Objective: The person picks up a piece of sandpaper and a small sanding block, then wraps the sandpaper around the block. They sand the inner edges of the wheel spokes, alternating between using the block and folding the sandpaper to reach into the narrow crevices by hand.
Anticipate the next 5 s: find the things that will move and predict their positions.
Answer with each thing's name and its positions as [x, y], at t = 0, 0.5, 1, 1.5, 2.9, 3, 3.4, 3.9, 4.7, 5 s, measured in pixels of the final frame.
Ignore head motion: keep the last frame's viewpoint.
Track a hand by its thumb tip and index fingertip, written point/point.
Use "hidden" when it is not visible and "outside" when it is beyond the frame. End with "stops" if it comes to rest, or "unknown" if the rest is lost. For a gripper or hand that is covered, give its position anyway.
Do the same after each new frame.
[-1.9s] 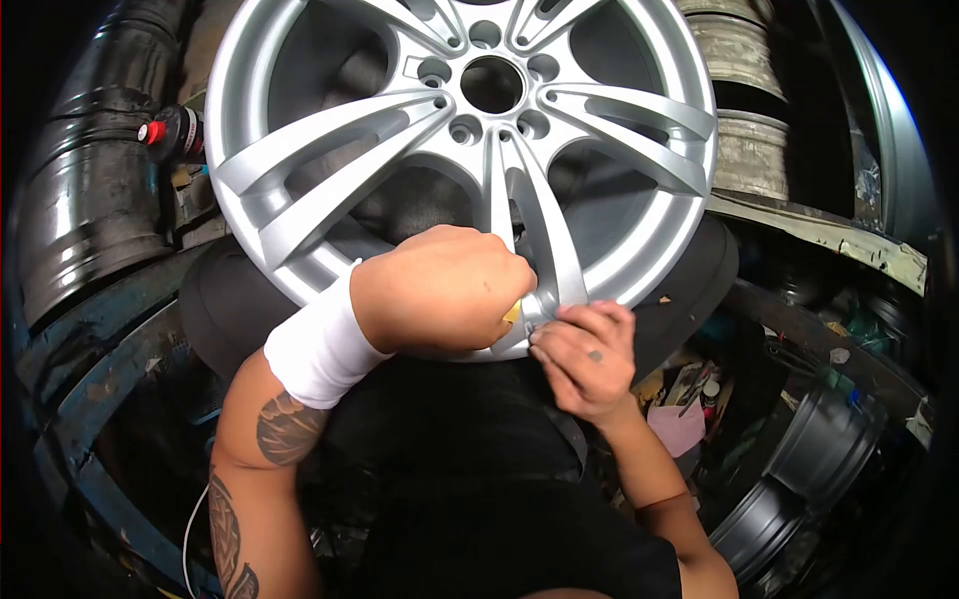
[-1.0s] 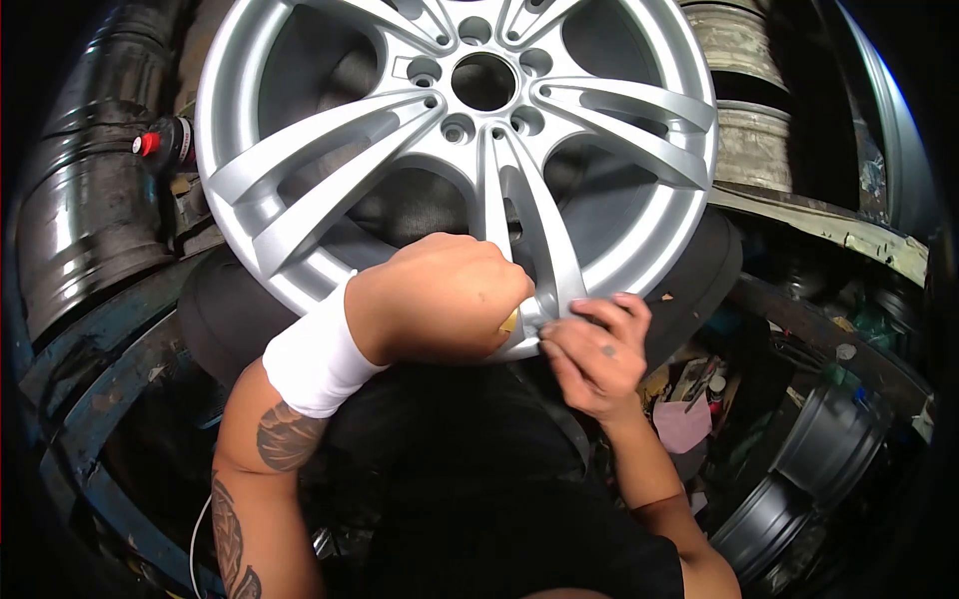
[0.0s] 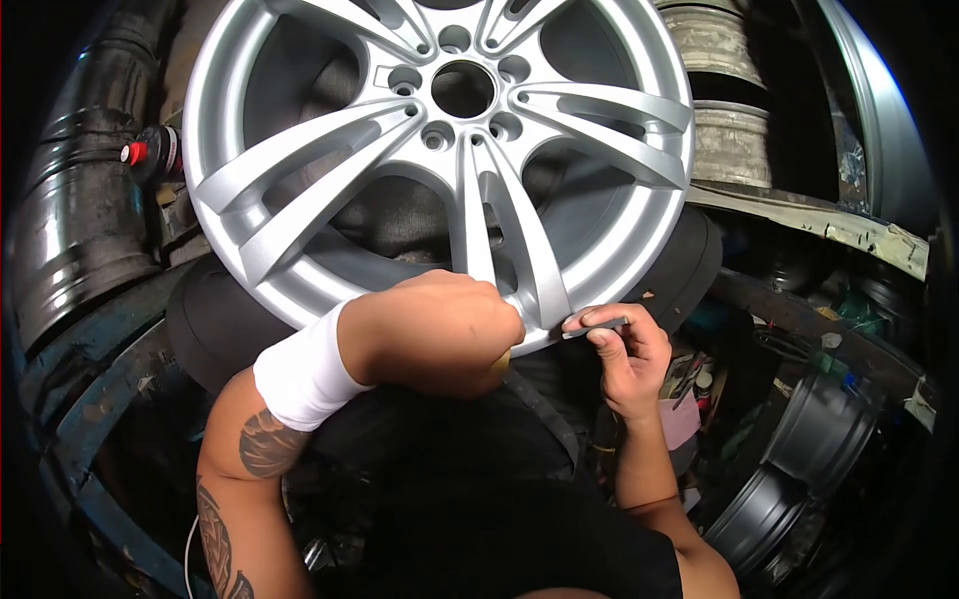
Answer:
grey sandpaper piece: [593, 326] [584, 319] [518, 326] [516, 329] [514, 324] [520, 324] [513, 323] [521, 322] [513, 328] [521, 324]
small yellow sanding block: [505, 359] [495, 348] [495, 281] [502, 288] [499, 284] [499, 284] [499, 285] stops
left hand: [477, 353]/[496, 338] [472, 336]/[502, 325] [466, 276]/[490, 264] [467, 287]/[486, 270] [464, 278]/[484, 262] [462, 279]/[483, 263] [464, 282]/[483, 263] stops
right hand: [589, 328]/[585, 319] [576, 327]/[567, 299] [537, 339]/[527, 323] [540, 351]/[526, 333] [534, 340]/[521, 326] stops

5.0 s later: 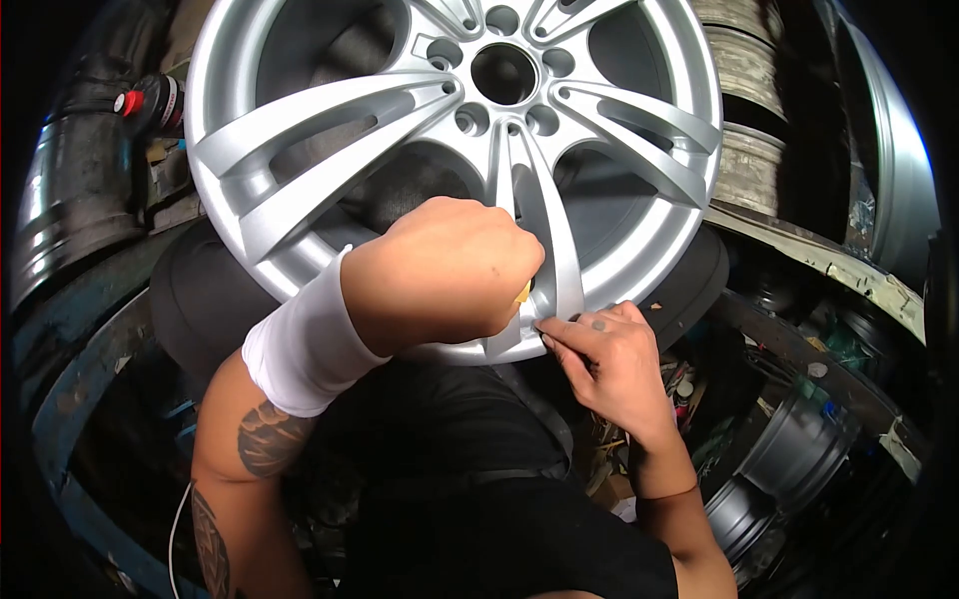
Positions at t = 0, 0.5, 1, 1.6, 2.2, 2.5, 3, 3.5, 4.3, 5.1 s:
grey sandpaper piece: [538, 326] [538, 327] [574, 322] [530, 333] [529, 331] [528, 332] [526, 334] [527, 333] [530, 331] hidden
small yellow sanding block: [523, 294] [520, 300] [514, 375] [520, 312] [525, 309] [525, 306] [524, 311] [524, 315] [525, 322] [504, 301]
left hand: [485, 285]/[506, 266] [485, 291]/[508, 274] [487, 366]/[498, 347] [487, 302]/[509, 289] stops
right hand: [552, 342]/[542, 331] [547, 344]/[541, 333] [580, 338]/[577, 319] [546, 346]/[538, 332] [548, 340]/[536, 327] [547, 342]/[533, 328] [546, 344]/[533, 330] [544, 343]/[540, 332] [538, 343]/[536, 334] [569, 388]/[545, 324]

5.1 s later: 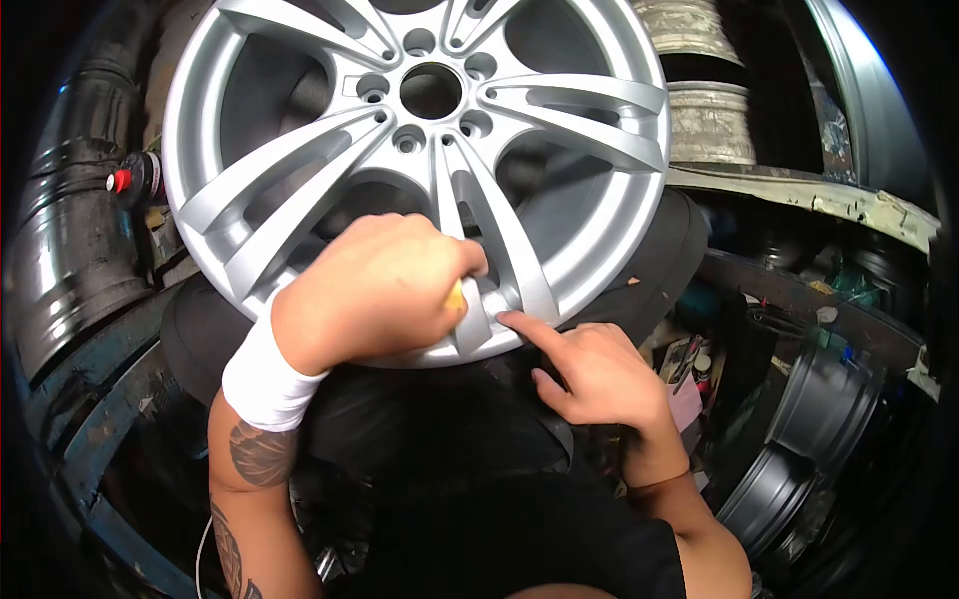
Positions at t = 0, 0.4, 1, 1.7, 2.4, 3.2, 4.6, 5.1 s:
grey sandpaper piece: hidden hidden hidden [547, 265] [525, 168] [504, 124] [488, 123] [515, 108]
small yellow sanding block: [454, 298] [455, 308] [459, 293] [467, 268] [460, 155] [409, 143] [366, 129] [477, 363]
left hand: [448, 292]/[468, 275] [451, 301]/[479, 282] [485, 364]/[474, 339] [513, 179]/[555, 261] [530, 174]/[505, 176] [476, 114]/[468, 128] [438, 94]/[397, 55] [498, 354]/[491, 329]
right hand: [549, 375]/[512, 316] [544, 373]/[509, 328] [577, 340]/[563, 313] [550, 298]/[545, 271] [558, 201]/[542, 193] [530, 180]/[522, 98] [493, 149]/[498, 96] [507, 121]/[508, 104]

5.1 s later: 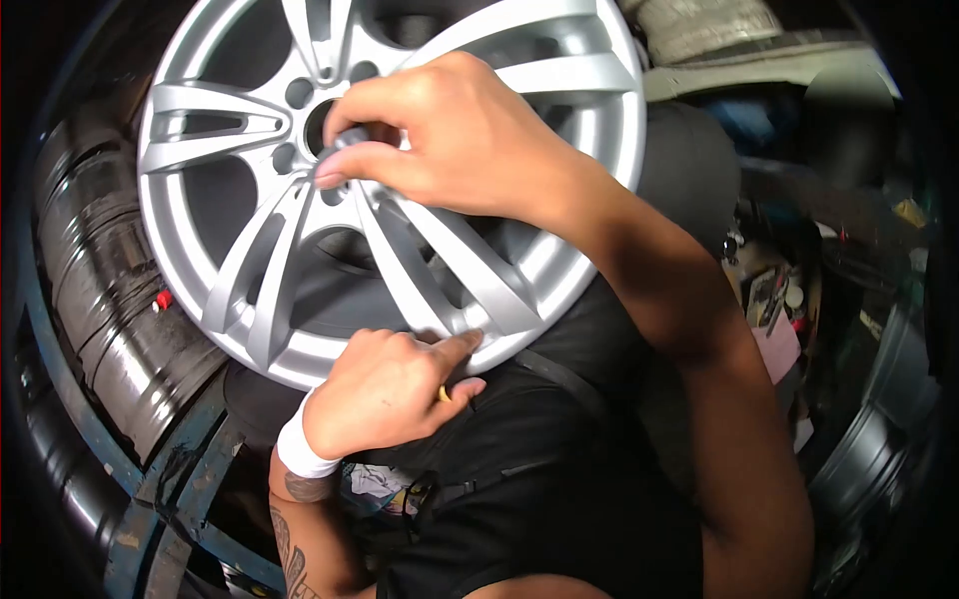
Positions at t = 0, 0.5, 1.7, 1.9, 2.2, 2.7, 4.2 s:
grey sandpaper piece: [342, 150] [334, 191] [304, 203] [305, 203] [301, 197] [305, 200] [288, 213]
small yellow sanding block: [445, 394] [330, 240] [325, 239] [327, 245] [329, 234] [329, 235] [230, 269]
left hand: [465, 382]/[461, 353] [316, 230]/[293, 212] [287, 216]/[287, 206] [284, 220]/[279, 214] [298, 217]/[286, 211] [302, 222]/[293, 210] [276, 227]/[269, 210]
right hand: [328, 179]/[342, 143] [339, 207]/[331, 189] [323, 197]/[304, 189] [325, 193]/[311, 193] [325, 191]/[308, 193] [320, 197]/[311, 196] [306, 224]/[300, 208]

